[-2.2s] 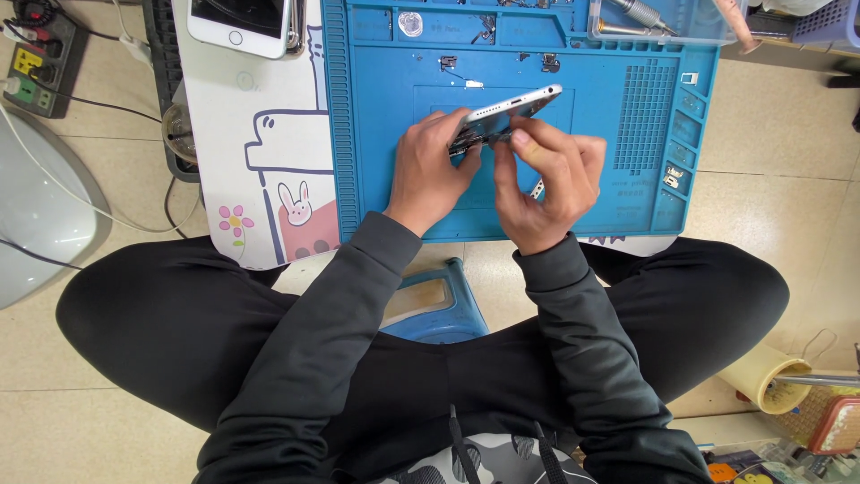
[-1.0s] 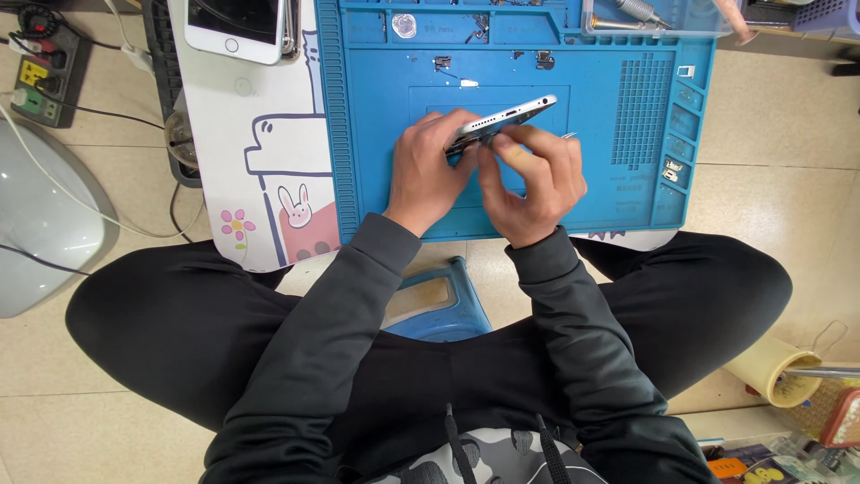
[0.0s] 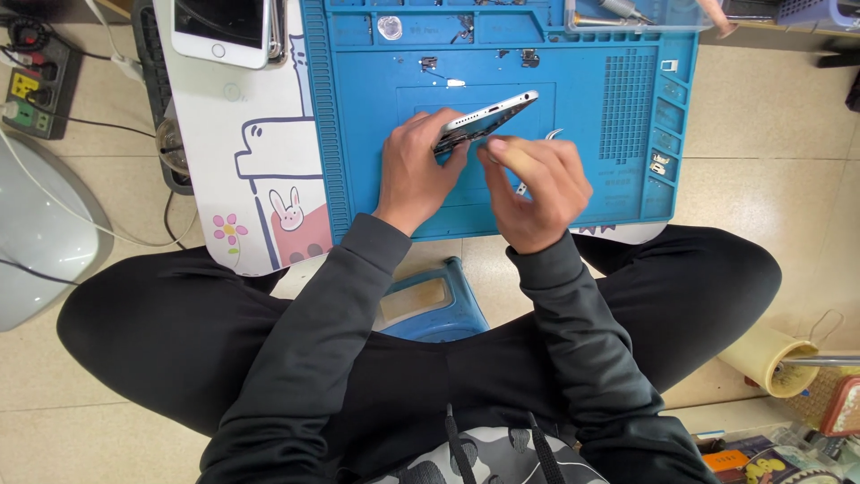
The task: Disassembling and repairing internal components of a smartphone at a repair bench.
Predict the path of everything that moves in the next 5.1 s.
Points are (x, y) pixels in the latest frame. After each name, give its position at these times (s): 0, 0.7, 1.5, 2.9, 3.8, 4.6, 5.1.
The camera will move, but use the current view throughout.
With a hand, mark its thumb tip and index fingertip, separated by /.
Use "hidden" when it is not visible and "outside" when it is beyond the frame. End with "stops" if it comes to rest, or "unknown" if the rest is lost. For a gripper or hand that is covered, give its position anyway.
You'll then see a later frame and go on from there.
opened smartphone chassis: (485, 121) (406, 117) (416, 145) (485, 196) (462, 232) (462, 232) (464, 197)
silver precision screwdriver: hidden (533, 172) (537, 181) (573, 126) (521, 176) (520, 174) (517, 141)
left hand: (457, 142)/(467, 131) (499, 184)/(456, 134) (497, 195)/(459, 151) (489, 189)/(458, 103) (460, 170)/(464, 176) (459, 170)/(461, 175) (462, 149)/(439, 115)
right hand: (483, 141)/(485, 142) (509, 166)/(501, 152) (509, 167)/(507, 181) (539, 138)/(522, 139) (479, 177)/(474, 192) (477, 170)/(479, 201) (480, 144)/(483, 131)

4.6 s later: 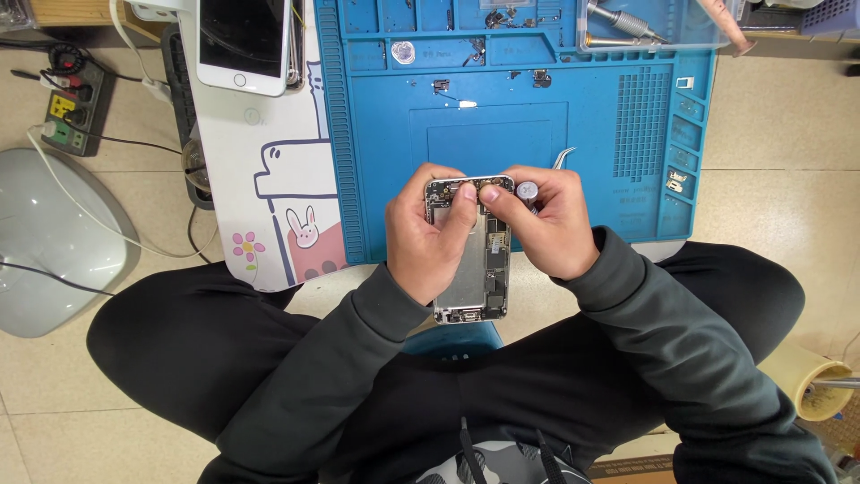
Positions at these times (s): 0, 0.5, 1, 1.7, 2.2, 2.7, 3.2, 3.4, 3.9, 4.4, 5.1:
opened smartphone chassis: (470, 249) (474, 213) (478, 207) stops
silver precision screwdriver: (527, 194) (526, 159) (547, 135) (559, 122) (522, 130) (513, 135) (509, 162) (501, 161) (534, 136) (527, 137) (515, 133)
left hand: (467, 190)/(469, 195) (471, 168)/(450, 136) (462, 175)/(464, 153) (495, 192)/(474, 156) (496, 193)/(474, 154) (495, 194)/(471, 154) (494, 196)/(472, 154) (494, 196)/(471, 158) (494, 194)/(475, 153) (492, 195)/(479, 151) (487, 192)/(472, 143)
right hand: (484, 190)/(486, 219) (490, 162)/(493, 150) (516, 135)/(523, 116) (539, 107)/(530, 120) (492, 124)/(495, 133) (482, 130)/(490, 137) (474, 152)/(479, 151) (465, 153)/(477, 152) (504, 122)/(506, 133) (499, 124)/(501, 137) (488, 128)/(495, 131)

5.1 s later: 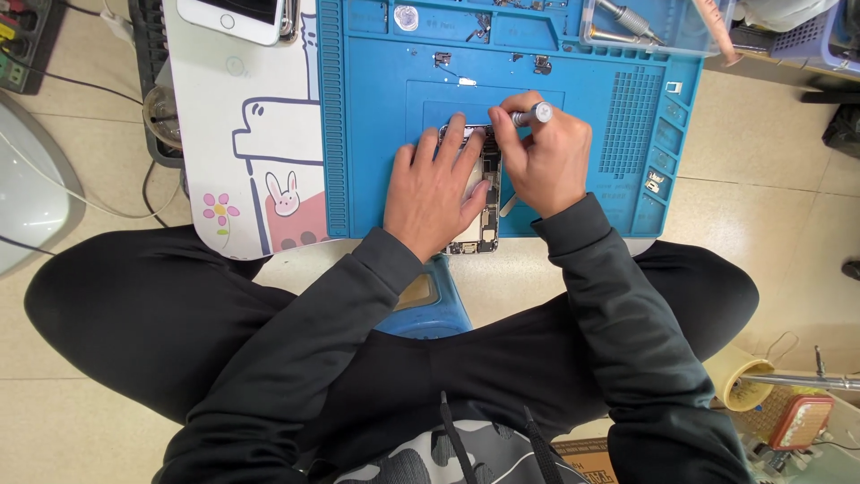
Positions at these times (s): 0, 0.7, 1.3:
silver precision screwdriver: (523, 118) (649, 68) outside
left hand: (483, 177)/(473, 126) (490, 205)/(473, 135) (469, 244)/(486, 185)
right hand: (496, 110)/(503, 113) (620, 57)/(626, 58) (673, 12)/outside

